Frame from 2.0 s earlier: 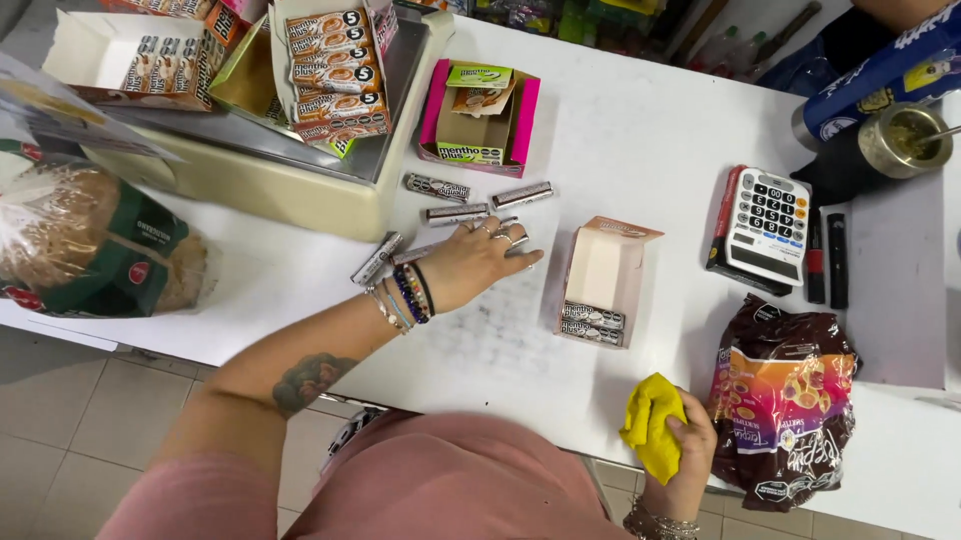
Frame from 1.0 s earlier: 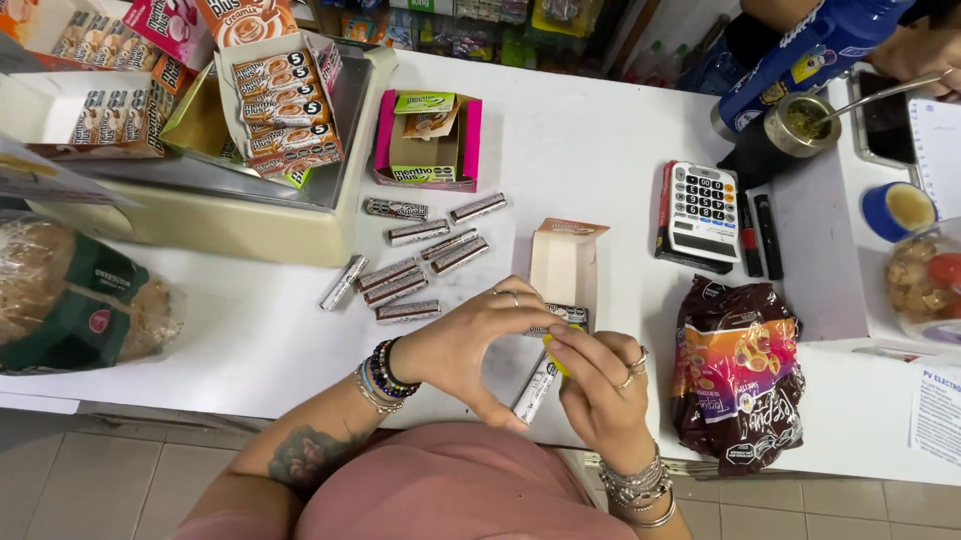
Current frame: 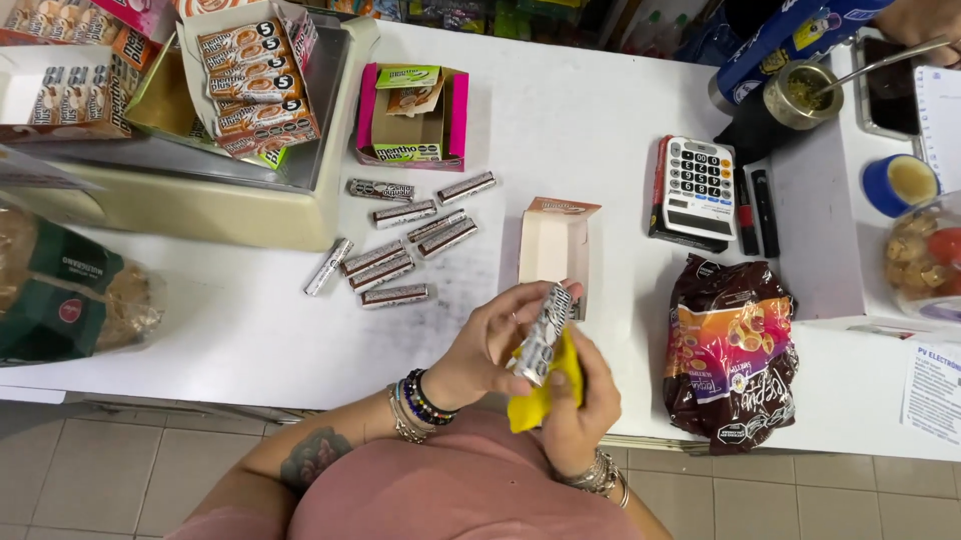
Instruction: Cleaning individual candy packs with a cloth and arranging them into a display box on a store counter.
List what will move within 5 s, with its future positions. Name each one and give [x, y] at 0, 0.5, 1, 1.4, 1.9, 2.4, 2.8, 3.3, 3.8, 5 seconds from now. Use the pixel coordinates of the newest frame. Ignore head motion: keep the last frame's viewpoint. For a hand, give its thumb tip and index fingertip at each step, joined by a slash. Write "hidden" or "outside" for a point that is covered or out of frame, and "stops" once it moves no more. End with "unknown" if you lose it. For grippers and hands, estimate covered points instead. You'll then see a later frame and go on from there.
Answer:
yellow cloth: [550, 382] [545, 401] [597, 393] [595, 395] [596, 394] [597, 395] [589, 394] [518, 362] [532, 359] [553, 377]
silver Mentho Plus candy pack: [544, 333] [542, 317] [548, 282] [558, 270] [554, 278] stops
silver Mentho Plus candy pack: [447, 237] [447, 237] [447, 237] [447, 237] [447, 237] [447, 237] [461, 212] [511, 320] [510, 351] [543, 335]
left hand: [528, 389]/[556, 289] [535, 358]/[544, 275] [569, 302]/[535, 279] [536, 269]/[549, 267] [546, 279]/[553, 273] [424, 238]/[461, 223] [444, 225]/[476, 230] [488, 373]/[537, 293] [513, 409]/[546, 288] [542, 390]/[556, 277]
right hand: [560, 369]/[565, 335] [558, 383]/[536, 357] [606, 391]/[595, 362] [604, 392]/[593, 363] [604, 389]/[593, 361] [608, 389]/[597, 364] [598, 386]/[585, 358] [517, 377]/[497, 367] [549, 373]/[555, 345] [562, 358]/[549, 318]

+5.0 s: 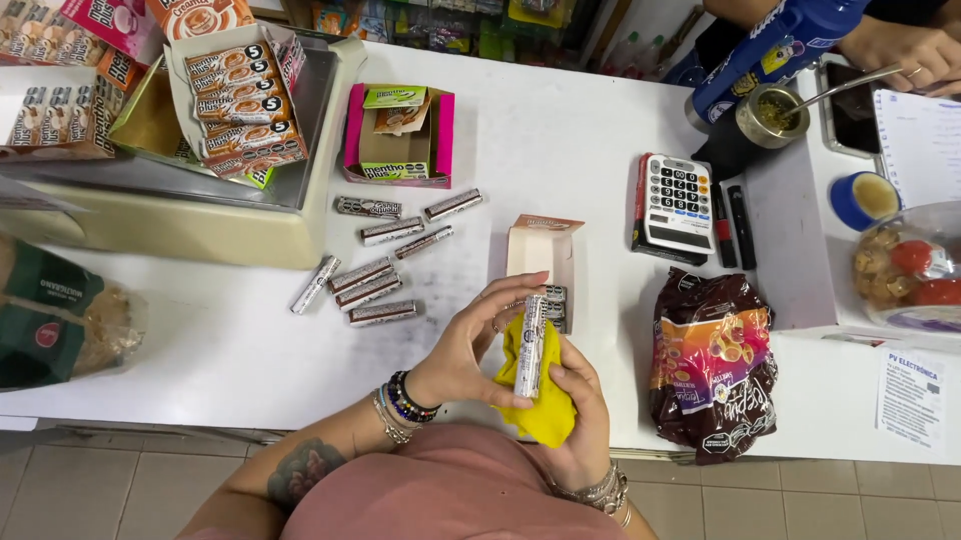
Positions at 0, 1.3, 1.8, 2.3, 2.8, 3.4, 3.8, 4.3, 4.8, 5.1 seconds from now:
yellow cloth: [541, 387] [594, 411] [595, 410] [572, 399] [583, 395] [557, 388] [475, 408] [387, 423] [366, 395] [357, 382]
silver Mentho Plus candy pack: [530, 347] [547, 269] [541, 270] [545, 269] [540, 272] stops
left hand: [530, 401]/[541, 290] [517, 267]/[543, 259] [511, 263]/[526, 272] [539, 298]/[545, 276] [564, 315]/[560, 272] [454, 446]/[475, 414] [416, 486]/[395, 418] [357, 394]/[362, 412] [327, 392]/[301, 395] [308, 368]/[290, 347]
right hand: [549, 368]/[536, 329] [605, 407]/[594, 373] [606, 405]/[595, 370] [587, 397]/[576, 363] [598, 389]/[592, 353] [576, 376]/[570, 356] [501, 387]/[492, 367] [401, 457]/[414, 416] [423, 357]/[427, 360] [348, 323]/[353, 332]

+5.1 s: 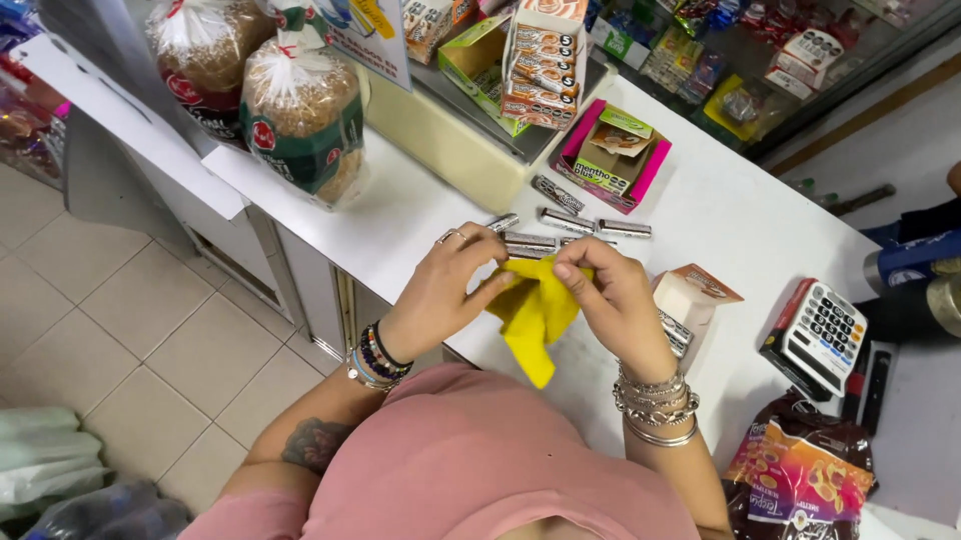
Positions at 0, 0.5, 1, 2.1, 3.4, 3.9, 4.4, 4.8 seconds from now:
yellow cloth: [536, 312] [447, 266] [433, 289] [474, 275] [495, 308] [490, 306] [591, 356] [594, 356]
left hand: [508, 281]/[502, 260] [396, 297]/[390, 282] [359, 286]/[385, 274] [429, 272]/[444, 236] [457, 311]/[445, 308] [468, 291]/[483, 274] [494, 296]/[494, 291] [520, 289]/[531, 277]
right hand: [559, 265]/[555, 274] [448, 206]/[450, 210] [475, 191]/[478, 180] [538, 302]/[553, 248] [547, 295]/[543, 274] [524, 320]/[526, 303] [599, 363]/[593, 329] [603, 359]/[622, 339]

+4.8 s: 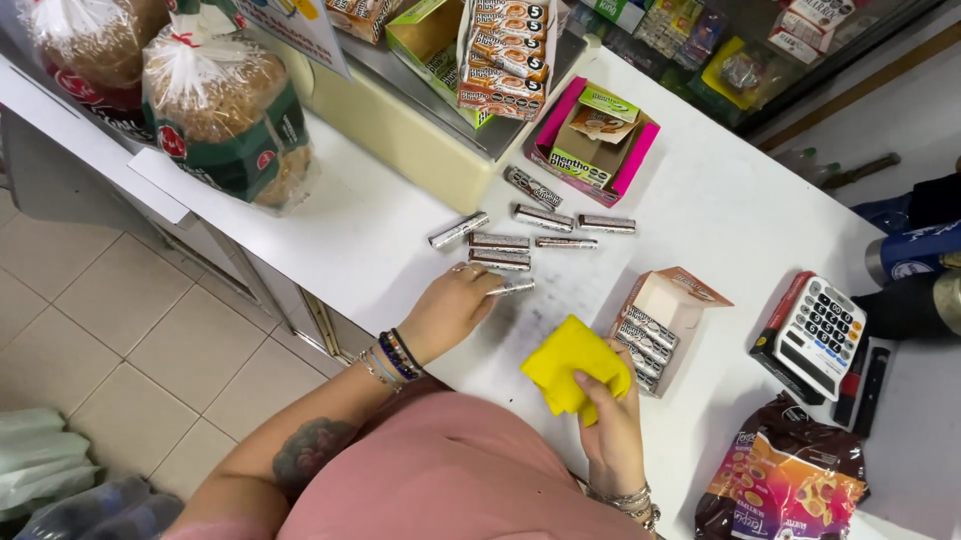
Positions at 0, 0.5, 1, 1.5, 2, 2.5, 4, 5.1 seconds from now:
yellow cloth: [574, 368] [580, 360] [581, 374] [585, 372] [645, 424] [670, 467] [626, 375] [574, 327]
silver Mentho Plus candy pack: [508, 287] [546, 338] [569, 347] [587, 335] [599, 320] [689, 317] hidden [671, 310]
silver Mentho Plus candy pack: [500, 260] [500, 260] [500, 260] [500, 260] [500, 260] [500, 260] [513, 265] [565, 301]
left hand: [492, 296]/[504, 282] [539, 395]/[563, 292] [548, 402]/[584, 315] [573, 395]/[598, 297] [598, 339]/[595, 331] [657, 301]/[676, 299] [500, 278]/[509, 258] [533, 322]/[553, 260]
right hand: [582, 372]/[603, 348] [570, 363]/[587, 327] [576, 379]/[572, 357] [574, 374]/[596, 346] [641, 425]/[645, 402] [674, 471]/[683, 453] [636, 373]/[641, 353] [575, 295]/[574, 288]

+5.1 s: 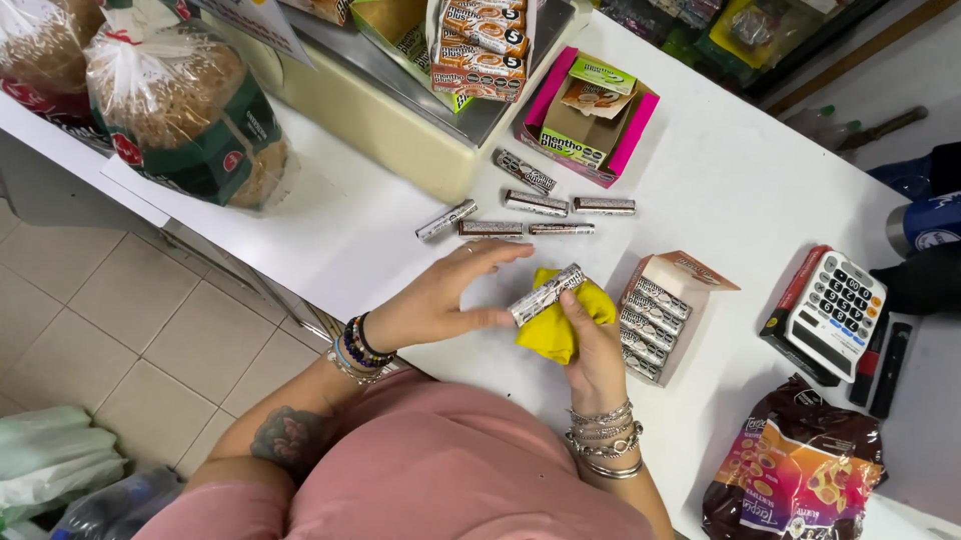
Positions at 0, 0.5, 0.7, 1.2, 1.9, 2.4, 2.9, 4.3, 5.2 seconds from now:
yellow cloth: [562, 318] [571, 310] [519, 339] [566, 315] [563, 317] [537, 350] [544, 338] [737, 405] [718, 391]
silver Mentho Plus candy pack: [547, 294] [520, 311] [511, 280] [532, 314] [535, 277] [539, 286] [502, 325] [680, 286] [672, 279]
left hand: [509, 321]/[532, 251] [514, 373]/[525, 228] [513, 347]/[508, 207] [530, 383]/[549, 245] [492, 286]/[552, 248] [551, 343]/[537, 232] [492, 347]/[546, 252] [657, 283]/[696, 260] [651, 329]/[677, 289]
right hand: [560, 285]/[562, 276] [564, 304]/[566, 280] [514, 334]/[501, 320] [560, 312]/[575, 279] [571, 313]/[587, 292] [539, 341]/[543, 323] [542, 315]/[535, 299] [745, 410]/[764, 386] [727, 398]/[739, 367]

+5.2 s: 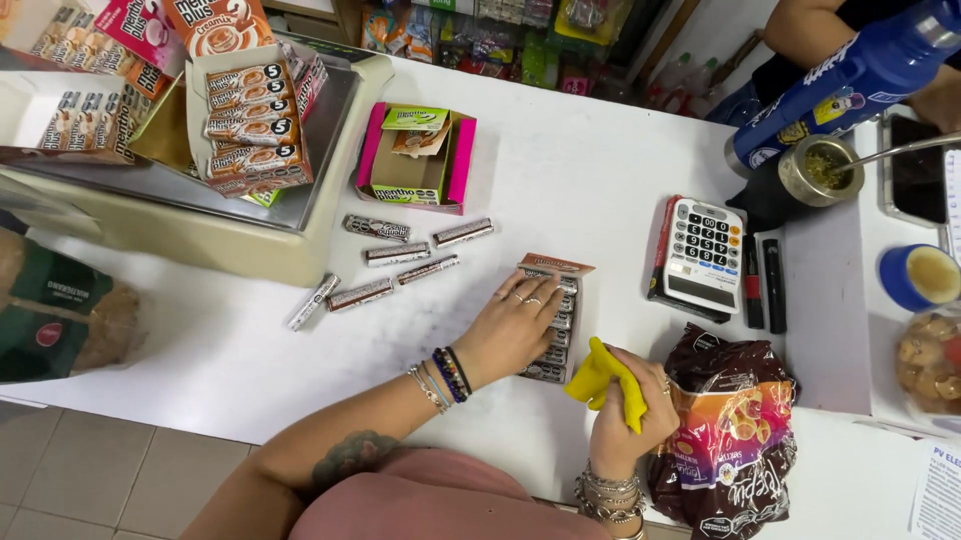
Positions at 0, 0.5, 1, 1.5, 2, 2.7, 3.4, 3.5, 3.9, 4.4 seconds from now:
yellow cloth: [607, 381] [603, 376] [529, 402] [490, 420] [395, 425] [424, 466] [571, 445] [575, 442] [564, 424] [575, 431]
silver Mentho Plus candy pack: [312, 301] [312, 301] [313, 300] [327, 303] [323, 382] [382, 469] [527, 449] [526, 453] [522, 448] [522, 446]
left hand: [548, 336]/[556, 291] [512, 311]/[521, 261] [289, 325]/[281, 315] [308, 332]/[302, 316] [291, 438]/[305, 340] outside/[404, 420] [495, 528]/[541, 411] [493, 526]/[545, 419] [501, 521]/[533, 404] [493, 504]/[534, 419]
right hand: [618, 383]/[615, 352] [618, 375]/[612, 349] [544, 401]/[538, 374] [501, 416]/[496, 385] [402, 423]/[404, 394] [423, 465]/[438, 419] [548, 452]/[568, 396] [548, 446]/[565, 394] [548, 423]/[559, 386] [541, 433]/[557, 390]

